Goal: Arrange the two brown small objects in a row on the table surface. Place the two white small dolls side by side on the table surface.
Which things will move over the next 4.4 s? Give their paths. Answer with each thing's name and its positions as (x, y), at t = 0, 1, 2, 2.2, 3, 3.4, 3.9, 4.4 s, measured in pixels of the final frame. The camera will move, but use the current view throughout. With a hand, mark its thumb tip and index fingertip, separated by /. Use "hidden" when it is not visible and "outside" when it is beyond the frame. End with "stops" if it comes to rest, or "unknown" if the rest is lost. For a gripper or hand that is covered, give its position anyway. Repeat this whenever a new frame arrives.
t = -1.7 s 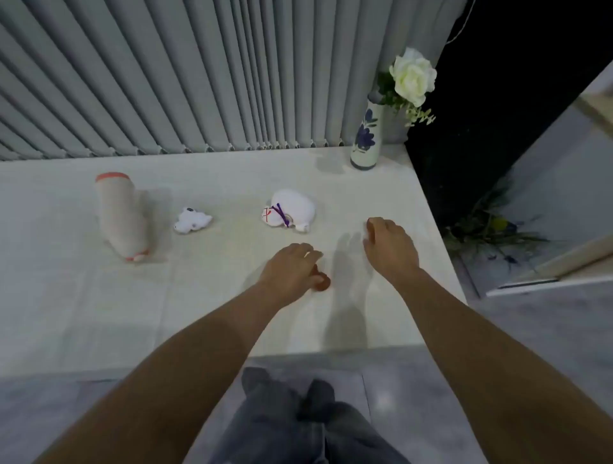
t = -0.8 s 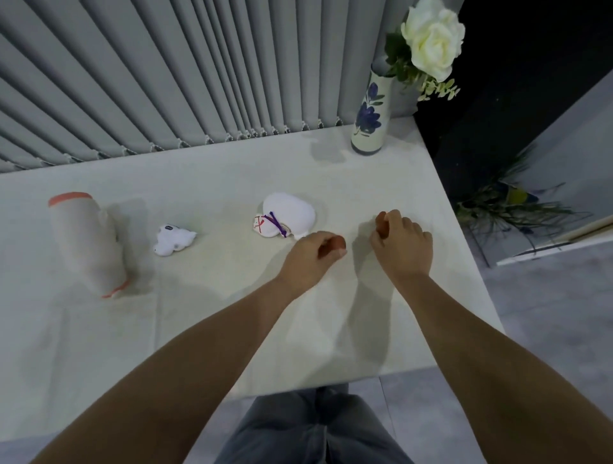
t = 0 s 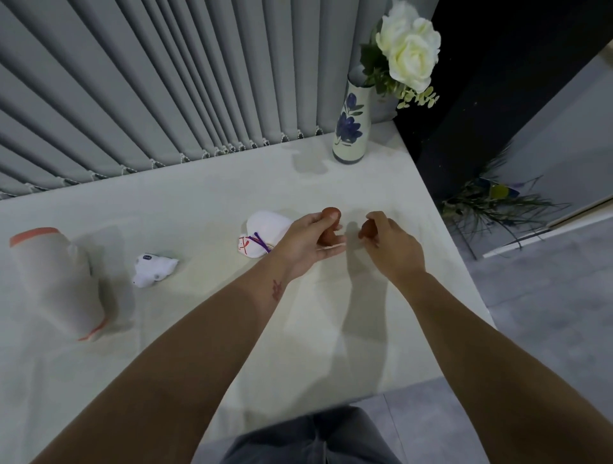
small brown figurine: (329, 224) (338, 213) stops
small brown figurine: (368, 230) (367, 216) stops
white cat figurine with purple ribbon: (264, 234) (264, 234) (264, 234) (257, 240) (273, 210) (263, 221) (270, 223) (285, 219)
tiny white cat figurine: (153, 270) (153, 270) (153, 270) (153, 270) (168, 258) (210, 250) (212, 247) (238, 231)
left hand: (337, 215)/(338, 221) (340, 221)/(341, 203) (234, 237)/(227, 217) (182, 266)/(169, 247) (165, 267)/(157, 249) (214, 248)/(207, 260) (211, 256)/(201, 246) (227, 238)/(228, 226)
right hand: (369, 236)/(371, 223) (365, 220)/(368, 201) (288, 239)/(282, 214) (263, 259)/(254, 229) (276, 230)/(272, 202) (262, 235)/(261, 218) (280, 238)/(275, 215) (296, 227)/(292, 212)

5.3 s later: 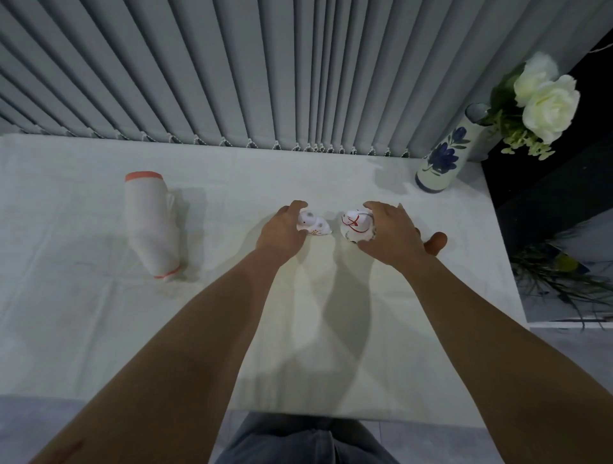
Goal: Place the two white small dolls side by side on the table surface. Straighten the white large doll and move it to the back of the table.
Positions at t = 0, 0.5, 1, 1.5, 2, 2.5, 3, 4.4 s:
white cat figurine with purple ribbon: (358, 226) (371, 228) stops
large white doll with orange base: (152, 225) (152, 225) (152, 225) (148, 218) (149, 210) (148, 215) (152, 215) (253, 197)
left hand: (305, 230)/(303, 205) (252, 252)/(244, 232) (124, 232)/(122, 206) (123, 254)/(129, 208) (149, 243)/(129, 191) (154, 240)/(145, 209) (149, 245)/(136, 200) (248, 224)/(243, 192)
right hand: (360, 240)/(366, 207) (296, 249)/(302, 221) (154, 267)/(191, 227) (156, 265)/(181, 236) (135, 224)/(165, 205) (110, 183)/(155, 182) (195, 225)/(208, 205) (243, 235)/(264, 214)

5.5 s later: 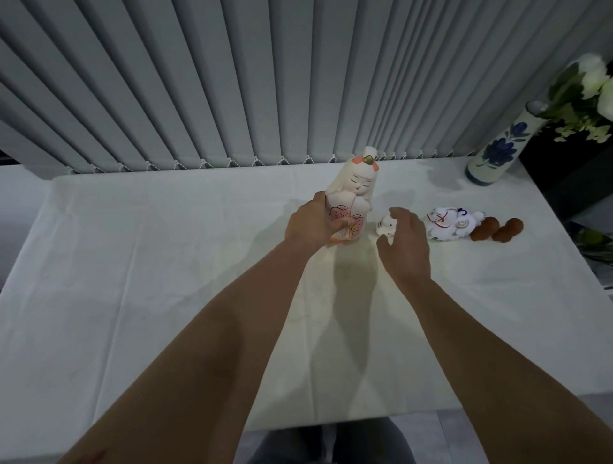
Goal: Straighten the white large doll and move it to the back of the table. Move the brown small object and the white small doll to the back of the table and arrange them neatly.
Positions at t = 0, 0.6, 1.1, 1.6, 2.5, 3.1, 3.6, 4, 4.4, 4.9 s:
small brown figurine: (485, 229) (485, 229) (485, 229) (485, 229) (485, 229) (486, 227) (491, 195) (485, 190) stops
small brown figurine: (508, 230) (508, 230) (508, 230) (508, 230) (508, 230) (511, 227) (517, 204) (503, 191) stops
tiny white cat figurine: (387, 227) (403, 222) stops
large white doll with orange base: (351, 199) (352, 195) (395, 145) (455, 129) stops
left hand: (352, 221)/(327, 203) (357, 220)/(333, 193) (400, 171)/(378, 142) (458, 151)/(440, 129) (456, 149)/(434, 128) (493, 235)/(481, 213) (494, 203)/(484, 189) (488, 195)/(481, 182) (484, 195)/(480, 182) (488, 190)/(480, 166)
right hand: (385, 240)/(393, 211) (346, 235)/(354, 211) (385, 181)/(398, 160) (444, 165)/(454, 148) (464, 167)/(471, 155) (508, 228)/(507, 208) (514, 207)/(516, 197) (503, 196)/(502, 188) (502, 195)/(501, 189) (512, 185)/(510, 180)

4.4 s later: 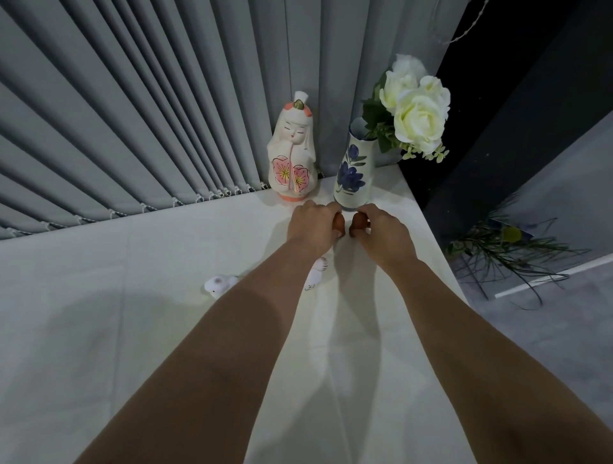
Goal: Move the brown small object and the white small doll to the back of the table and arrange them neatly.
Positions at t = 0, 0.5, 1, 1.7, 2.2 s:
white cat figurine with purple ribbon: (313, 273) (313, 273) (313, 273) (287, 251) (289, 220)
tiny white cat figurine: (219, 285) (219, 285) (222, 275) (226, 261) (243, 210)
left hand: (339, 229)/(336, 212) (335, 227)/(328, 197) (256, 245)/(254, 238) (218, 266)/(223, 251) (243, 214)/(243, 206)
right hand: (358, 228)/(358, 220) (363, 217)/(366, 207) (303, 275)/(301, 236) (289, 263)/(294, 242) (292, 229)/(295, 209)

